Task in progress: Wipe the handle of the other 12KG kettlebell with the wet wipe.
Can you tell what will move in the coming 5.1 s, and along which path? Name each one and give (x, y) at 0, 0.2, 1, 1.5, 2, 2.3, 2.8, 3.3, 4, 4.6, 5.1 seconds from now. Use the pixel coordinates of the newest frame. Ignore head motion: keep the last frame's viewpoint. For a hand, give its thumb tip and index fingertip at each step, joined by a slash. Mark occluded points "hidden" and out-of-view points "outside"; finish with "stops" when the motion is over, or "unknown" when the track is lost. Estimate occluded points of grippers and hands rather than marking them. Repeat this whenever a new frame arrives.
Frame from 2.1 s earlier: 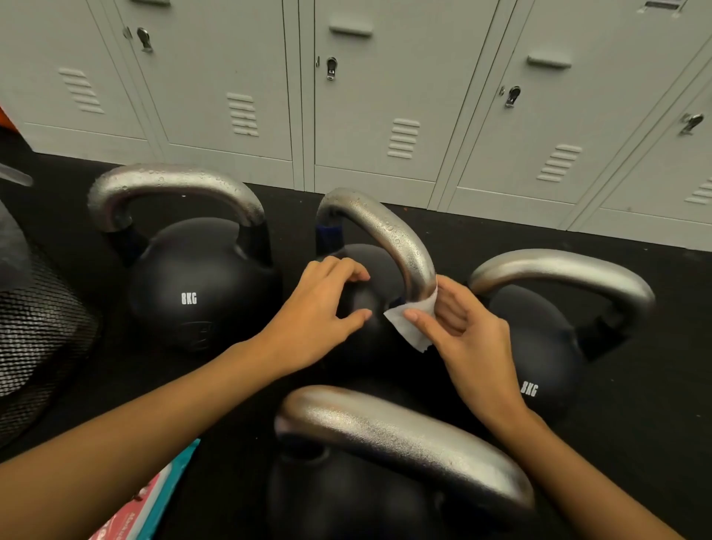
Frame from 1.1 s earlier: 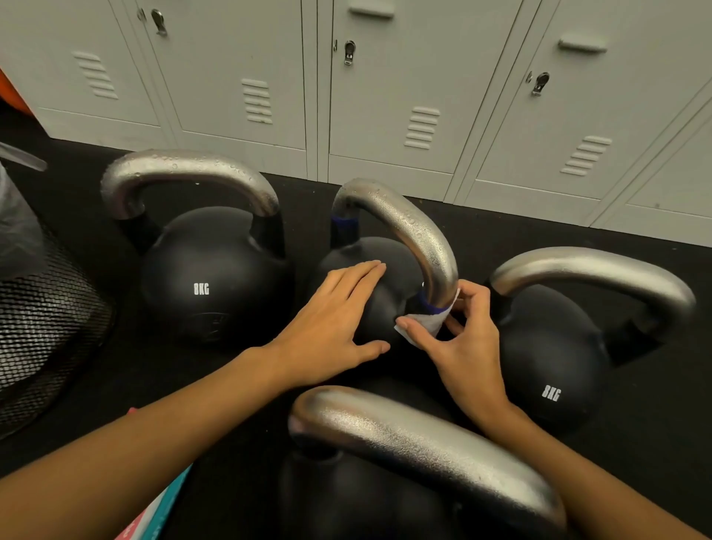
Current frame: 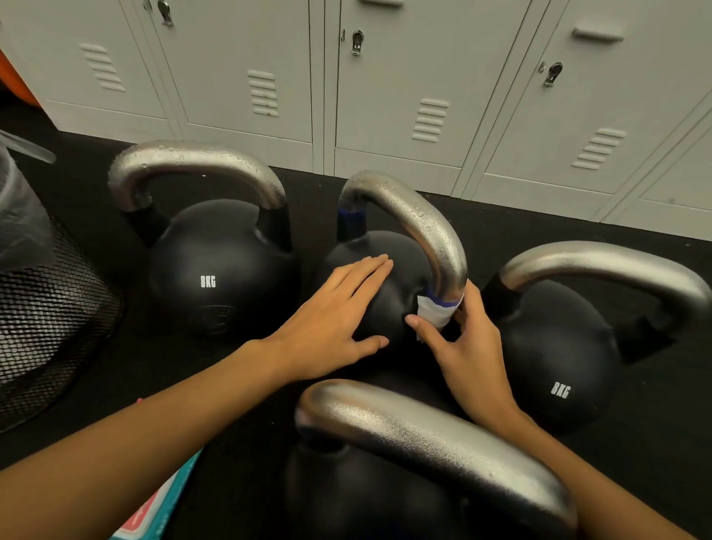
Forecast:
white wet wipe: (437, 311) (435, 315) (433, 310) (444, 307) (453, 299) (444, 277) (438, 263) (442, 263) (445, 268) (451, 236) (418, 250)
left hand: (389, 339)/(390, 255) (388, 338)/(390, 256) (389, 338)/(391, 257) (389, 338)/(391, 257) (389, 339)/(390, 259) (390, 340)/(391, 260) (388, 337)/(400, 256) (405, 324)/(409, 253) (363, 238)/(356, 202) (383, 270)/(398, 207) (388, 271)/(400, 208)
right hand: (408, 322)/(434, 276) (405, 320)/(428, 293) (401, 314)/(443, 287) (415, 317)/(433, 285) (468, 271)/(437, 295) (466, 233)/(413, 257) (449, 214)/(408, 241) (458, 228)/(415, 240) (458, 238)/(417, 263) (466, 223)/(424, 239) (444, 208)/(416, 243)

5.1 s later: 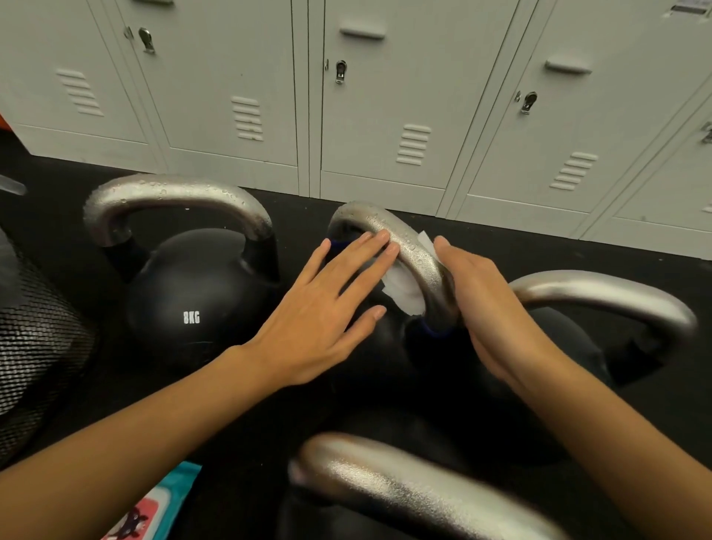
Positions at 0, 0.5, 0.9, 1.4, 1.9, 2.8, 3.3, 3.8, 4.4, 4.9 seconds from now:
white wet wipe: (409, 281) (410, 250) (446, 302) (425, 285) (377, 252) (413, 274) (383, 241) (377, 226) (432, 267) (406, 234)
left hand: (381, 304)/(391, 241) (382, 316)/(392, 241) (369, 310)/(378, 256) (376, 362)/(380, 295) (374, 361)/(376, 297) (343, 318)/(342, 287) (337, 254)/(352, 239) (333, 205)/(346, 188) (419, 268)/(439, 233) (424, 275)/(434, 258)
right hand: (434, 239)/(407, 274) (420, 252)/(412, 212) (440, 319)/(459, 267) (443, 245)/(435, 298) (375, 205)/(366, 231) (411, 231)/(398, 263) (383, 208)/(396, 247) (378, 219)/(371, 223) (463, 230)/(479, 197) (449, 260)/(422, 262)

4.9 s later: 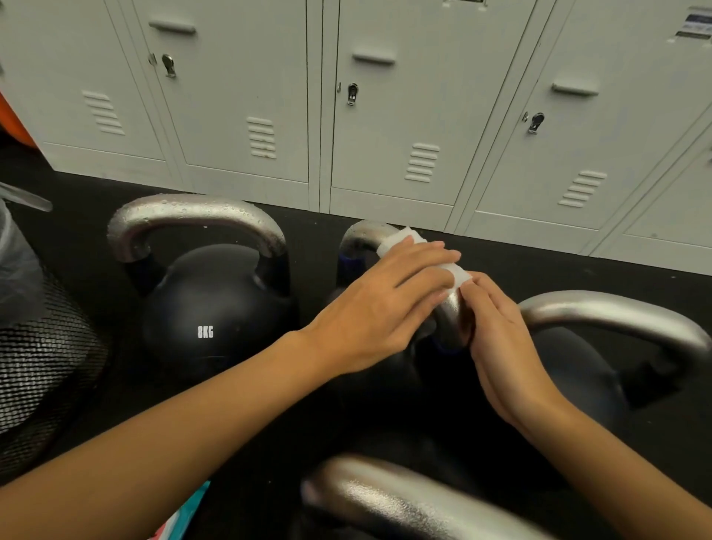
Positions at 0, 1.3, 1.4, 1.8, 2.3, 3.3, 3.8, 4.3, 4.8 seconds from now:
white wet wipe: (417, 254) (350, 243) (346, 242) (338, 259) (333, 278) (362, 247) (357, 248) (389, 232) (386, 233)
left hand: (436, 294)/(446, 277) (403, 223)/(388, 236) (393, 220)/(384, 236) (369, 226)/(372, 238) (342, 246)/(356, 249) (356, 242)/(338, 219) (348, 240)/(353, 239) (401, 236)/(364, 205) (390, 223)/(398, 239)
right hand: (460, 279)/(433, 281) (460, 279)/(431, 291) (460, 280)/(430, 290) (461, 280)/(429, 294) (464, 279)/(428, 294) (462, 280)/(425, 293) (464, 278)/(425, 291) (462, 278)/(420, 288) (462, 278)/(424, 293)

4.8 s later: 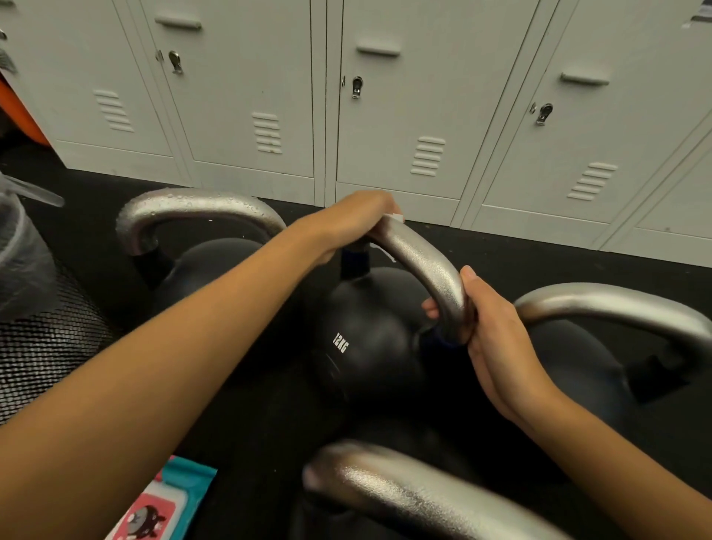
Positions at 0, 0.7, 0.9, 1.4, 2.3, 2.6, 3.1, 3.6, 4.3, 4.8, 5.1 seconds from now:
white wet wipe: (389, 226) (384, 229) (366, 226) (359, 242) (415, 242) (389, 236) (408, 241) (407, 228) (367, 251) (364, 224) (358, 220)
left hand: (393, 216)/(401, 232) (389, 174)/(389, 203) (362, 198)/(366, 213) (356, 253)/(353, 216) (394, 258)/(409, 224) (382, 257)/(383, 203) (396, 224)/(411, 223) (396, 211)/(403, 229) (354, 224)/(370, 237) (352, 224)/(356, 209) (349, 219)/(370, 219)

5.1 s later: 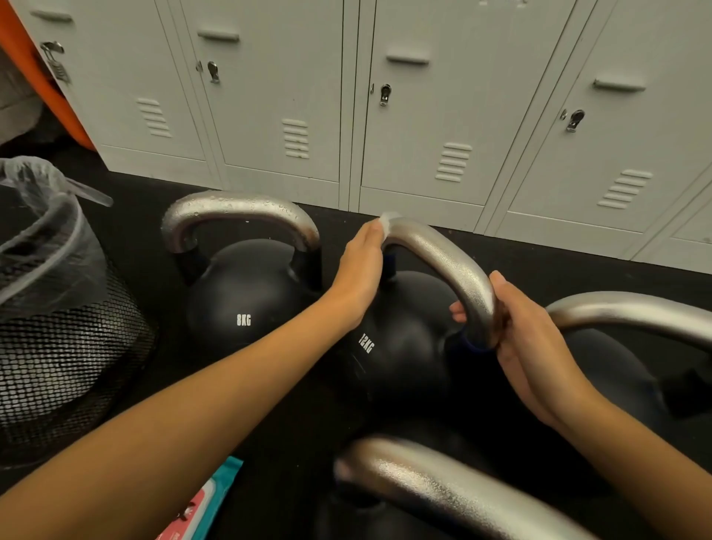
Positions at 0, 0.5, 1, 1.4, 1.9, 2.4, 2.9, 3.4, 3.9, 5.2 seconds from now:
white wet wipe: (386, 224) (409, 228) (376, 256) (379, 265) (380, 271) (378, 279) (382, 265) (376, 273) (386, 267) (408, 243)
left hand: (378, 223)/(398, 223) (415, 229)/(375, 183) (389, 298)/(356, 277) (397, 333)/(362, 288) (395, 335)/(363, 288) (391, 339)/(363, 290) stops
right hand: (491, 277)/(456, 292) (394, 196)/(381, 193) (361, 244)/(373, 244) (379, 254)/(382, 254) (372, 267)/(360, 265) (373, 277)/(358, 274) (377, 263)/(361, 267) (361, 273)/(373, 257) (361, 271)/(375, 258) (401, 223)/(388, 235)

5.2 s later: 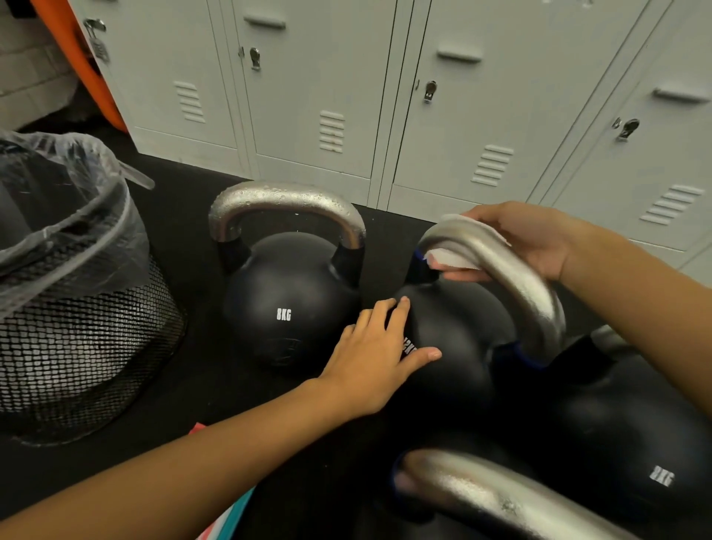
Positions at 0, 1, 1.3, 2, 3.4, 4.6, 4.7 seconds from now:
white wet wipe: (458, 247) (474, 249) (506, 270) (540, 335) (547, 348) (456, 250) (458, 246)
left hand: (437, 347)/(408, 290) (438, 347)/(408, 290) (440, 347)/(411, 291) (438, 348)/(409, 292) (438, 349)/(408, 294) (435, 225)/(437, 226) (442, 194)/(446, 196)
right hand: (454, 226)/(436, 238) (469, 236)/(460, 222) (512, 315)/(491, 265) (486, 320)/(516, 291) (545, 351)/(535, 294) (438, 219)/(447, 247) (448, 211)/(449, 241)

